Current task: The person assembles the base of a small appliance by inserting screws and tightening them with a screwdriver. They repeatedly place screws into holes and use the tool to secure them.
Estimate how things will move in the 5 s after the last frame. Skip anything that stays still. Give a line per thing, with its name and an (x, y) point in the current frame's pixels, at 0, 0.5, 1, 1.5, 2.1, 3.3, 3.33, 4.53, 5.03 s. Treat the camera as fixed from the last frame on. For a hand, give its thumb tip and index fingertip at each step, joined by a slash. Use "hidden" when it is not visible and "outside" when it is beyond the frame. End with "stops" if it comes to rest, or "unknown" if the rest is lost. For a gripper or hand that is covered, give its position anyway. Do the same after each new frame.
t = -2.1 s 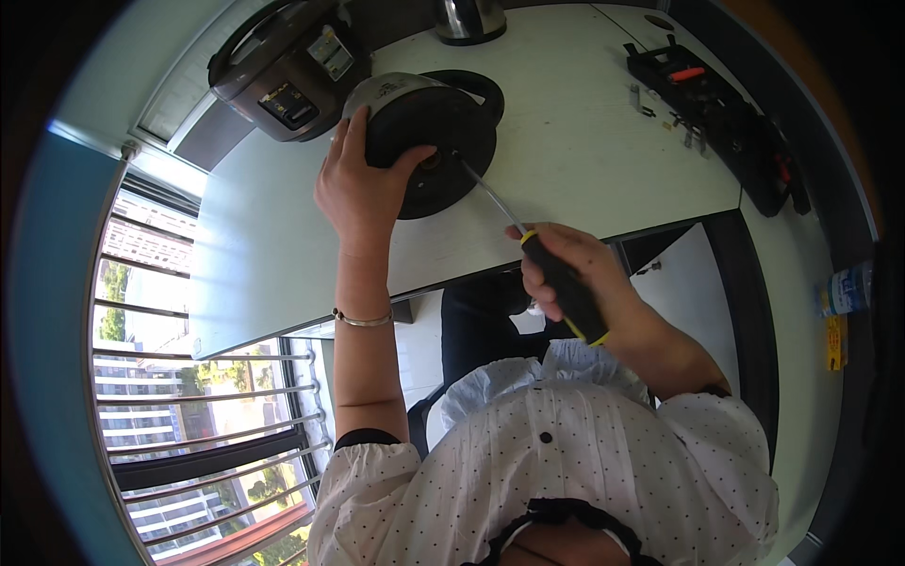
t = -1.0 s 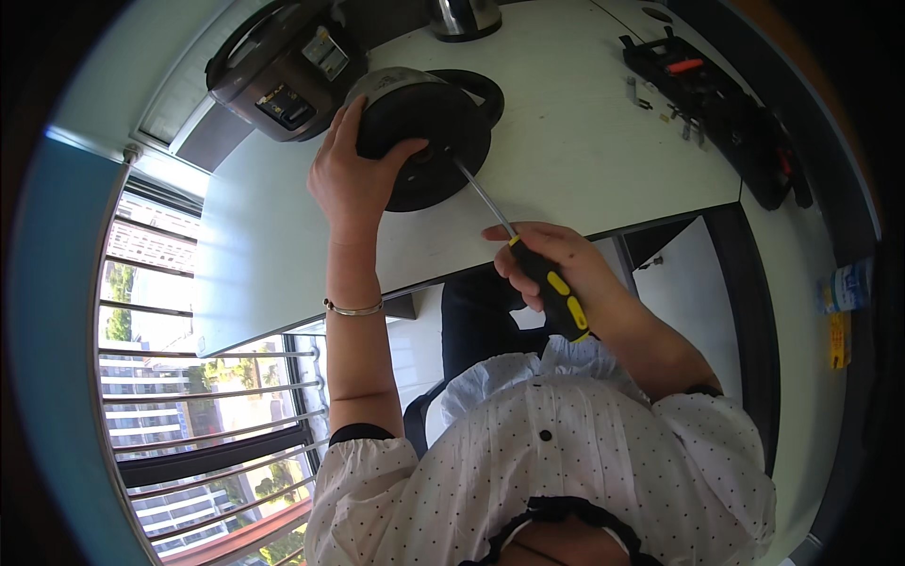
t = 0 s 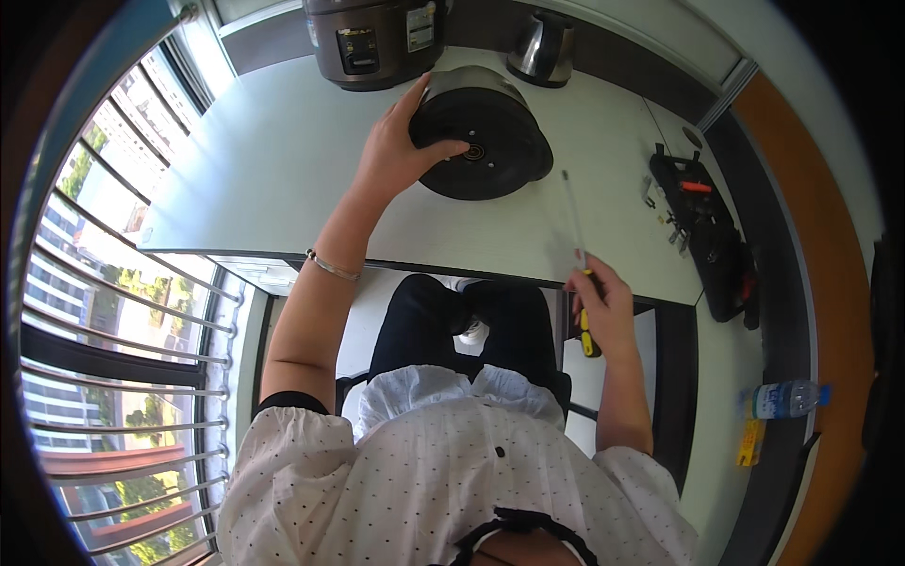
steel kettle with black base: (478, 133) (479, 136) (479, 136) (479, 136) (483, 135) (489, 109) (485, 111) stops
black and yellow screwdriver: (581, 263) (630, 219) (634, 208) (628, 214) stops
left hand: (459, 140)/(423, 78) (382, 228)/(365, 202) (369, 255)/(357, 245) (394, 287)/(379, 284) (415, 223)/(370, 158) (480, 120)/(478, 97) (480, 127)/(483, 112) (475, 141)/(484, 135) (477, 138)/(482, 131)
right hand: (575, 275)/(574, 254) (626, 234)/(635, 215) (627, 213)/(629, 200) (552, 229)/(553, 213) (533, 175)/(555, 135) (528, 104)/(548, 105) (522, 108)/(544, 108) (510, 123)/(541, 119) (516, 119)/(541, 115)

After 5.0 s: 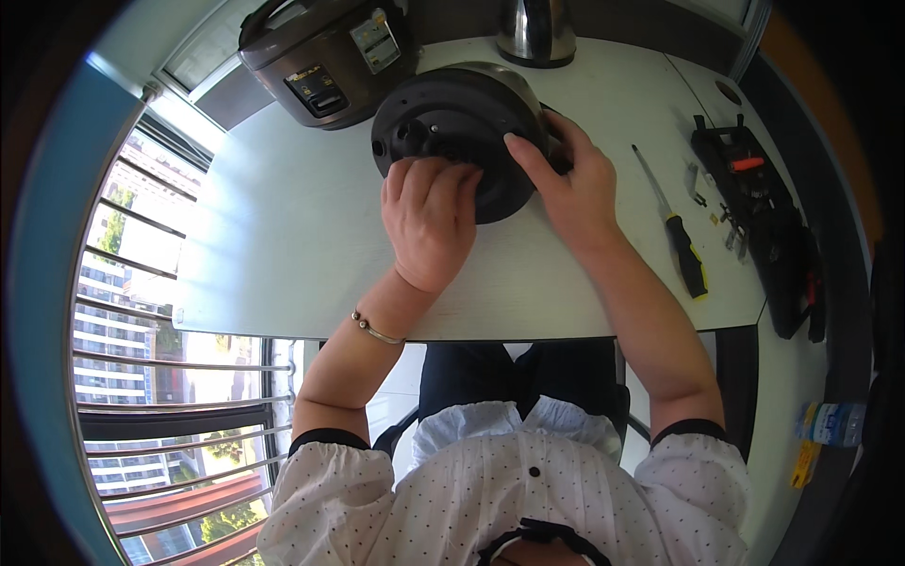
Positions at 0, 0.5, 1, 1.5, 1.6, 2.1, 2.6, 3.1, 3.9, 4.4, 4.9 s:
steel kettle with black base: (461, 139) (460, 141) (459, 135) (462, 129) (457, 129) (452, 130) (464, 135) (485, 149) (488, 155) stops
left hand: (466, 176)/(467, 168) (469, 182)/(472, 172) (455, 180)/(461, 170) (445, 171)/(444, 168) (442, 172)/(442, 166) (452, 172)/(449, 172) (468, 170)/(462, 165) (445, 160)/(373, 88) (469, 177)/(426, 100) (479, 174)/(432, 103) (475, 168)/(429, 102)
right hand: (506, 143)/(542, 120) (506, 147)/(541, 127) (491, 158)/(541, 118) (486, 161)/(537, 122) (477, 159)/(530, 122) (482, 159)/(531, 120) (508, 145)/(547, 124) (537, 152)/(554, 115) (555, 142)/(549, 118) (583, 118)/(585, 99) (680, 255)/(694, 227)

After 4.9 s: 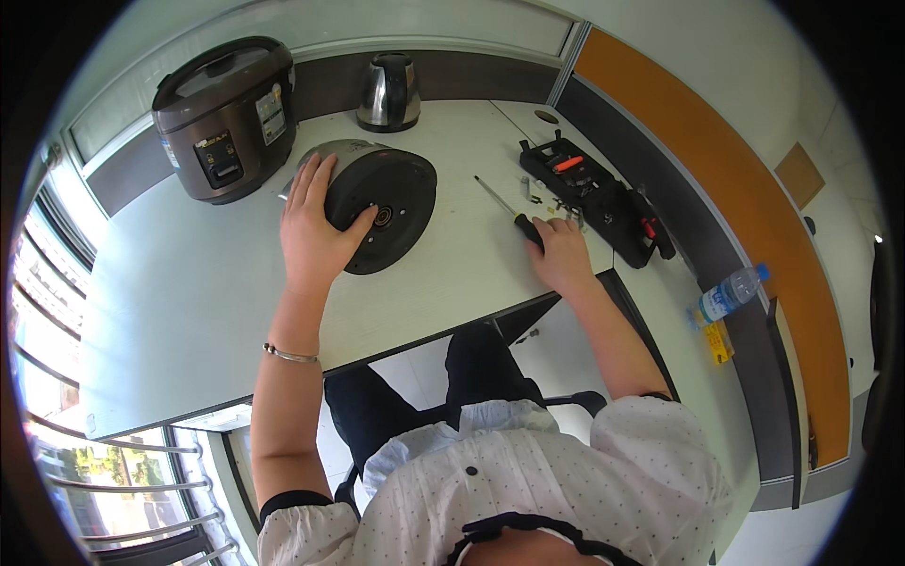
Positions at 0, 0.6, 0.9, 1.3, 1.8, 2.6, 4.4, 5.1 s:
black and yellow screwdriver: (520, 221) (527, 213) (531, 250) (540, 329) (533, 343) (504, 313) (467, 295) (469, 295)
left hand: (368, 209)/(334, 158) (359, 210)/(328, 159) (345, 210)/(318, 161) (334, 202)/(314, 157) (354, 201)/(330, 153) (365, 203)/(333, 154) unknown
right hand: (532, 245)/(537, 221) (532, 241)/(540, 219) (533, 282)/(534, 270) (550, 360)/(542, 350) (542, 379)/(536, 367) (515, 355)/(521, 327) (482, 332)/(490, 301) (483, 332)/(491, 300)

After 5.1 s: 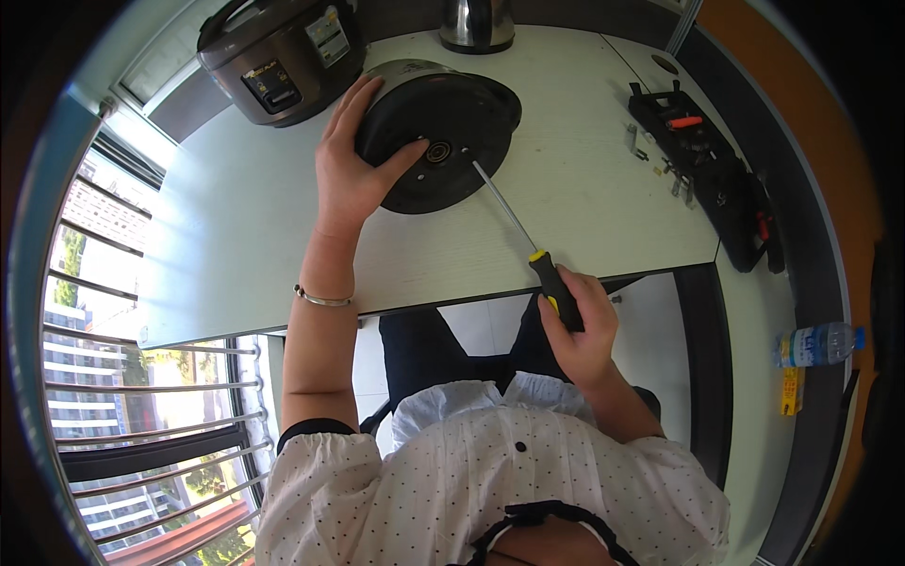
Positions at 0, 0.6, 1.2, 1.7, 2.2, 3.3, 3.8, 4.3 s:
right hand: (546, 301)/(561, 267) (549, 302)/(562, 274) (552, 307)/(560, 273) (587, 281)/(548, 277) (531, 300)/(528, 280) (523, 280)/(502, 288) (552, 263)/(523, 281) (561, 253)/(541, 284)

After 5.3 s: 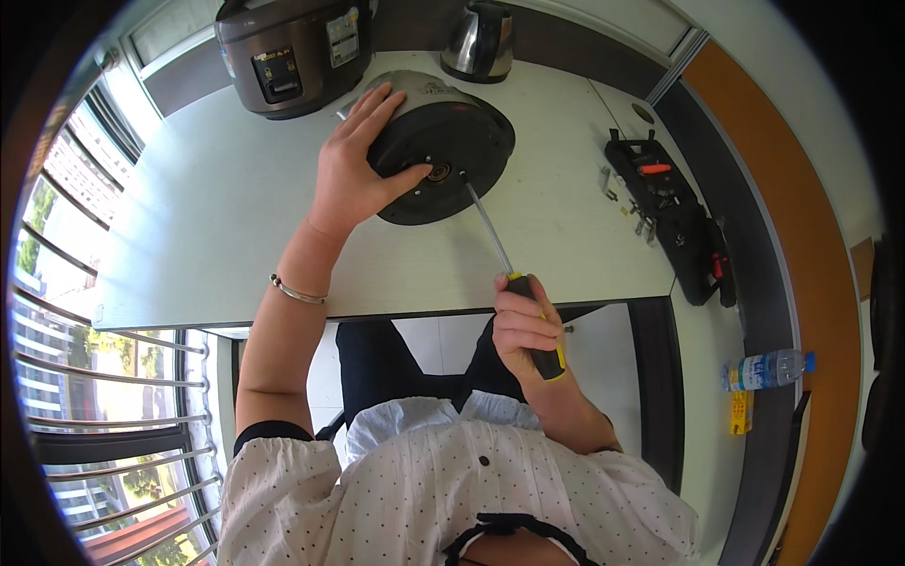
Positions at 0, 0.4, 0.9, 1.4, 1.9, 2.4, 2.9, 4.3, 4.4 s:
steel kettle with black base: hidden (433, 147) (433, 147) (453, 144) stops
black and yellow screwdriver: (513, 276) (512, 278) (509, 279) (559, 267) (560, 209) (557, 212) (567, 215) stops
right hand: (532, 275)/(505, 277) (529, 276)/(506, 280) (526, 281)/(491, 285) (549, 283)/(548, 260) (553, 218)/(555, 204) (547, 226)/(555, 206) (555, 227)/(563, 207) stops

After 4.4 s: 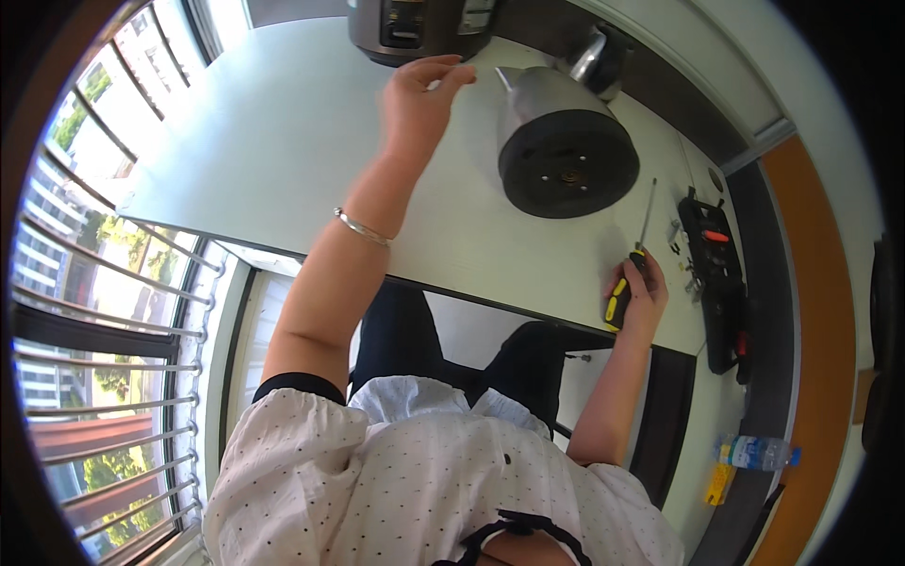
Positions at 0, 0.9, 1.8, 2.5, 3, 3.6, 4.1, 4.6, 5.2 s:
black and yellow screwdriver: (639, 253) (639, 255) (639, 253) (642, 276) (627, 295) (637, 258) (644, 274) (587, 313) (576, 298)
right hand: (628, 261)/(635, 246) (630, 265)/(638, 251) (622, 259)/(636, 245) (641, 262)/(650, 253) (637, 257)/(642, 251) (622, 260)/(630, 249) (626, 289)/(642, 266) (577, 331)/(591, 311) (565, 317)/(578, 298)

